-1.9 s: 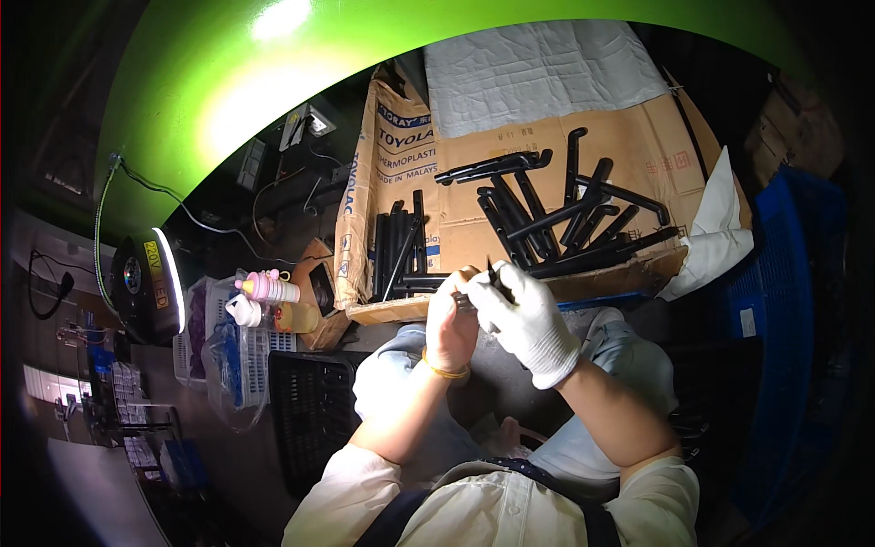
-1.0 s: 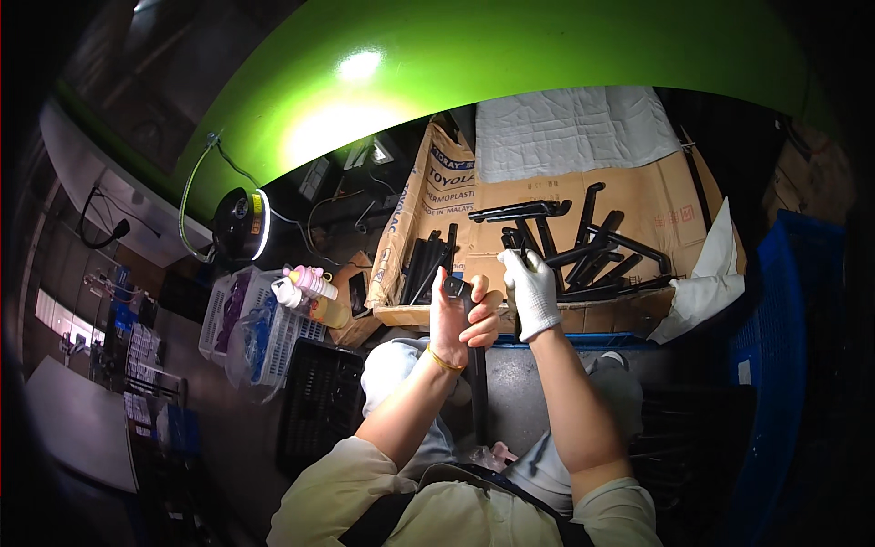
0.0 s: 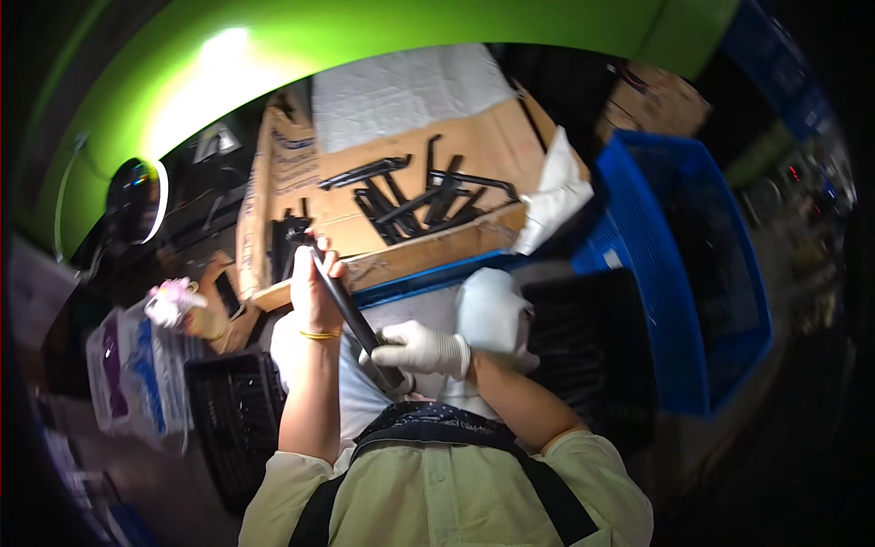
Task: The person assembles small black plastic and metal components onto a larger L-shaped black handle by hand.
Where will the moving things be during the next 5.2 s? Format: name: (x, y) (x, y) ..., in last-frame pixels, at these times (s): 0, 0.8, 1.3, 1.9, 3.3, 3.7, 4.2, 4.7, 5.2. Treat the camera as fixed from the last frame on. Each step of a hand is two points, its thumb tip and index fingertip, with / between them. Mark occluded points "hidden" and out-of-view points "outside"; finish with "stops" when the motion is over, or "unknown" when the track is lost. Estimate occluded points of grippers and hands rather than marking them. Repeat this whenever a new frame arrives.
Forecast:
black L-shaped handle: (375, 220) (375, 220) (375, 220) (365, 241) (348, 264) (348, 263) (337, 269) (343, 265) (354, 267)
small trimming knife: hidden hidden (645, 312) (473, 246) (349, 333) (352, 335) (365, 319) (379, 322) (359, 342)
left hand: (301, 248)/(317, 240) (361, 301)/(371, 298) (344, 226)/(345, 223) (362, 233)/(366, 227) (325, 282)/(350, 277) (324, 284)/(345, 270) (322, 285)/(341, 271) (325, 283)/(345, 272) (334, 286)/(354, 277)
right hand: (372, 353)/(374, 359) (571, 422)/(565, 435) (652, 325)/(652, 324) (469, 257)/(463, 250) (355, 342)/(356, 348) (356, 343)/(355, 356) (358, 340)/(362, 338) (375, 341)/(376, 337) (363, 351)/(368, 352)

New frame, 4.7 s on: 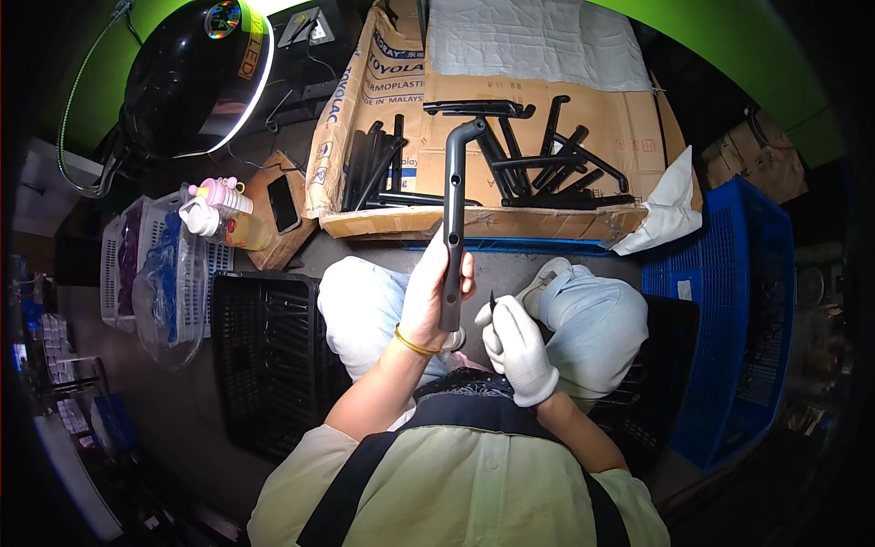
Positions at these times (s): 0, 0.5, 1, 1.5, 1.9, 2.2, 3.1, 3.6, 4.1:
black L-shaped handle: (454, 219) (469, 225) (468, 230) (469, 229) (474, 277) (452, 347) (437, 362) (431, 367) (463, 294)
small trimming knife: (492, 304) (460, 319) (461, 319) (458, 322) (549, 259) (505, 278) (481, 308) (547, 263) (487, 289)
left hand: (440, 243)/(462, 231) (451, 250)/(472, 241) (452, 255)/(470, 243) (453, 255)/(469, 237) (451, 288)/(481, 281) (464, 317)/(484, 310) (474, 310)/(479, 305) (471, 333)/(477, 326) (457, 289)/(465, 295)
right hand: (483, 326)/(484, 320) (464, 333)/(467, 333) (462, 332)/(464, 330) (460, 335)/(462, 334) (533, 264)/(533, 255) (489, 277)/(488, 276) (491, 325)/(489, 321) (547, 274)/(542, 286) (497, 307)/(490, 303)

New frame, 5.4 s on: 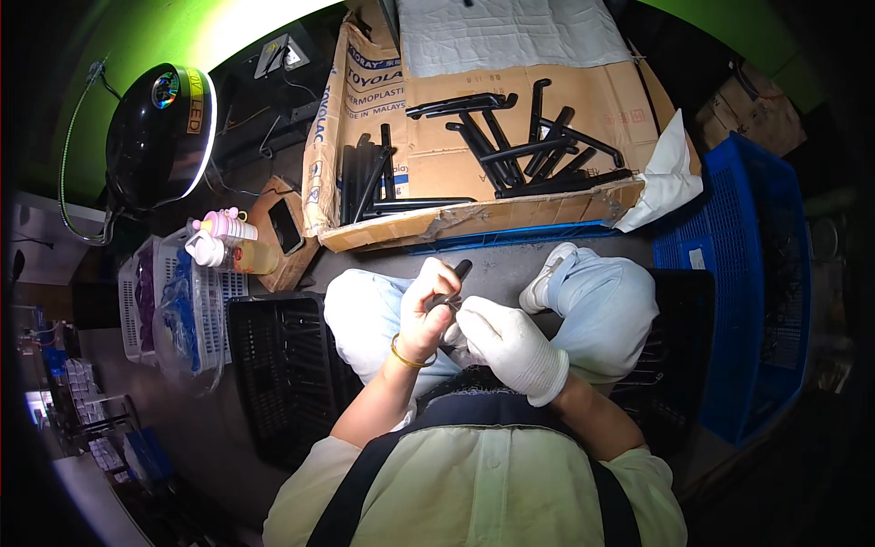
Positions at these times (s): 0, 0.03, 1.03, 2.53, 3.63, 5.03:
black L-shaped handle: (450, 284) (450, 285) (438, 309) (451, 313) (461, 299) (455, 304)
small trimming knife: (455, 306) (456, 306) (451, 295) hidden (486, 298) hidden
left hand: (450, 311)/(448, 306) (451, 311)/(448, 306) (423, 314)/(440, 311) (406, 266)/(434, 274) (458, 298)/(458, 278) (431, 278)/(462, 266)
right hand: (464, 327)/(462, 325) (463, 327)/(461, 325) (438, 300)/(439, 293) (458, 349)/(481, 341) (474, 299)/(479, 286) (465, 354)/(472, 347)

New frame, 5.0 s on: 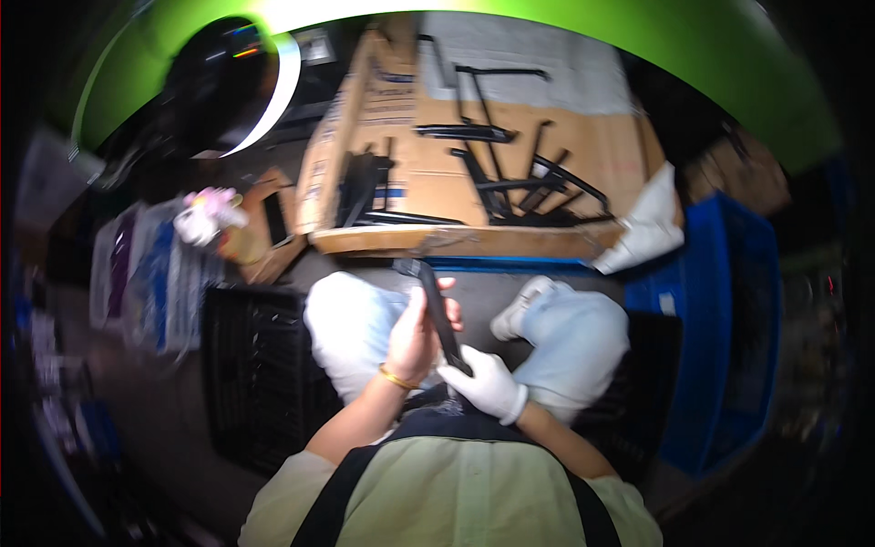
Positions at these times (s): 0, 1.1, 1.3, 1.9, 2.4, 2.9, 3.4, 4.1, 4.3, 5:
black L-shaped handle: (521, 183) (521, 183) (521, 183) (515, 173) (456, 218) (458, 239) (453, 241) (435, 239) (444, 247) (440, 279)
small trimming knife: hidden hidden hidden (522, 250) (467, 305) (445, 325) (437, 331) (463, 332) (461, 336) (440, 335)
left hand: (421, 289)/(451, 282) (443, 209)/(439, 199) (463, 197)/(464, 183) (502, 189)/(499, 189) (434, 244)/(460, 239) (437, 276)/(457, 262) (429, 283)/(450, 273) (425, 276)/(452, 259) stops
right hand: (445, 366)/(450, 361) (669, 319)/(662, 312) (591, 262)/(584, 254) (525, 260)/(523, 260) (472, 314)/(467, 320) (446, 340)/(444, 337) (440, 340)/(438, 340) (448, 333)/(455, 329) (443, 340)/(461, 328) (447, 348)/(442, 346)

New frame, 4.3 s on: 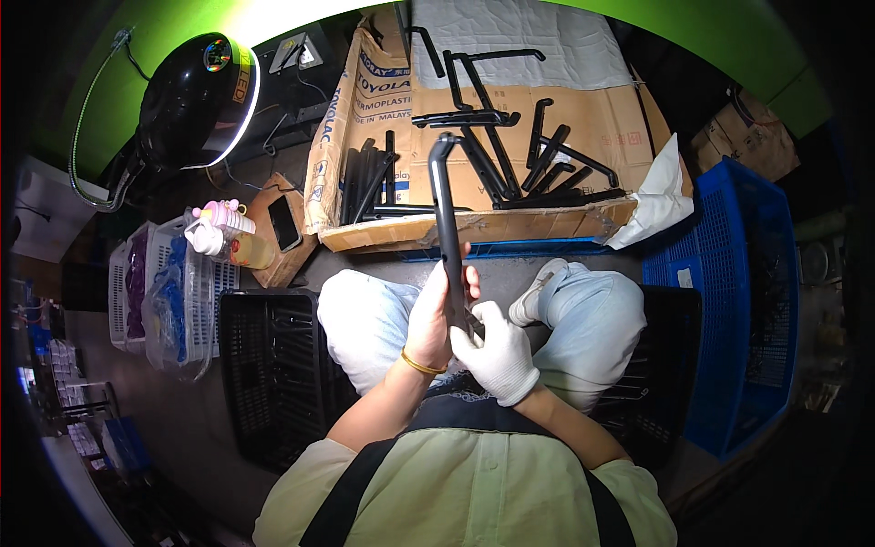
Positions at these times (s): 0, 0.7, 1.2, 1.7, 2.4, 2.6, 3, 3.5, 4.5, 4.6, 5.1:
black L-shaped handle: (448, 235) (447, 268) (454, 271) (453, 278) (436, 366) (436, 369) (432, 369) (425, 366) (434, 289) (439, 295) (444, 297)
small trimming knife: (473, 324) (451, 325) (454, 328) (473, 312) (501, 287) (478, 306) (479, 308) (474, 306) (461, 302) (454, 307) (447, 319)
left hand: (439, 263)/(461, 244) (432, 261)/(454, 244) (442, 266)/(459, 242) (440, 267)/(457, 251) (466, 309)/(479, 292) (470, 311)/(482, 296) (472, 313)/(480, 303) (463, 310)/(469, 302) (428, 289)/(438, 284) (430, 296)/(439, 292) (438, 322)/(441, 315)
right hand: (455, 329)/(472, 316) (459, 337)/(454, 336) (463, 338)/(459, 340) (476, 324)/(475, 322) (501, 300)/(493, 301) (488, 333)/(488, 317) (490, 347)/(487, 316) (527, 289)/(523, 292) (466, 323)/(458, 326) (461, 326)/(453, 330) (454, 336)/(452, 335)

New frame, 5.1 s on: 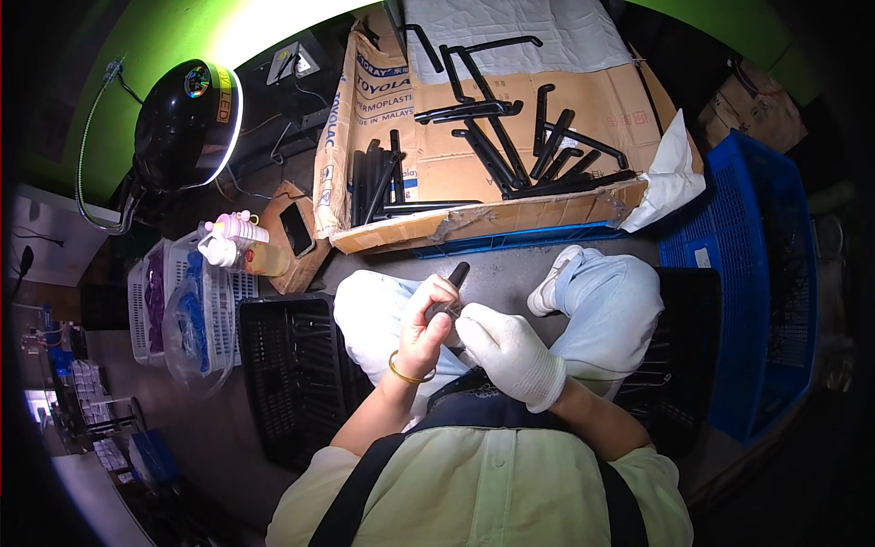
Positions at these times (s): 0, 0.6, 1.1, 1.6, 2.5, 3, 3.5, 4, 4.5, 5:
black L-shaped handle: (448, 293) (444, 284) (451, 303) (444, 321) hidden hidden hidden hidden hidden hidden
black L-shaped handle: (485, 161) (485, 161) (485, 161) (485, 161) (485, 161) (485, 161) (419, 157) (468, 142) (455, 195) (472, 234)
small trimming knife: (455, 315) (501, 280) (496, 283) hidden hidden hidden (516, 226) (552, 230) (493, 275) (494, 292)
left hand: (447, 318)/(450, 310) (419, 326)/(437, 318) (400, 302)/(422, 299) (360, 249)/(405, 266) (489, 279)/(501, 281) (471, 226)/(476, 226) (489, 191)/(473, 182) (458, 150)/(466, 155) (441, 238)/(467, 227) (450, 273)/(478, 259)
right hand: (463, 330)/(462, 330) (501, 296)/(497, 311) (471, 291)/(476, 287) (460, 378)/(489, 370) (616, 419)/(611, 433) (699, 336)/(692, 333) (557, 241)/(546, 238) (549, 241)/(539, 241) (501, 282)/(487, 286) (493, 302)/(485, 310)

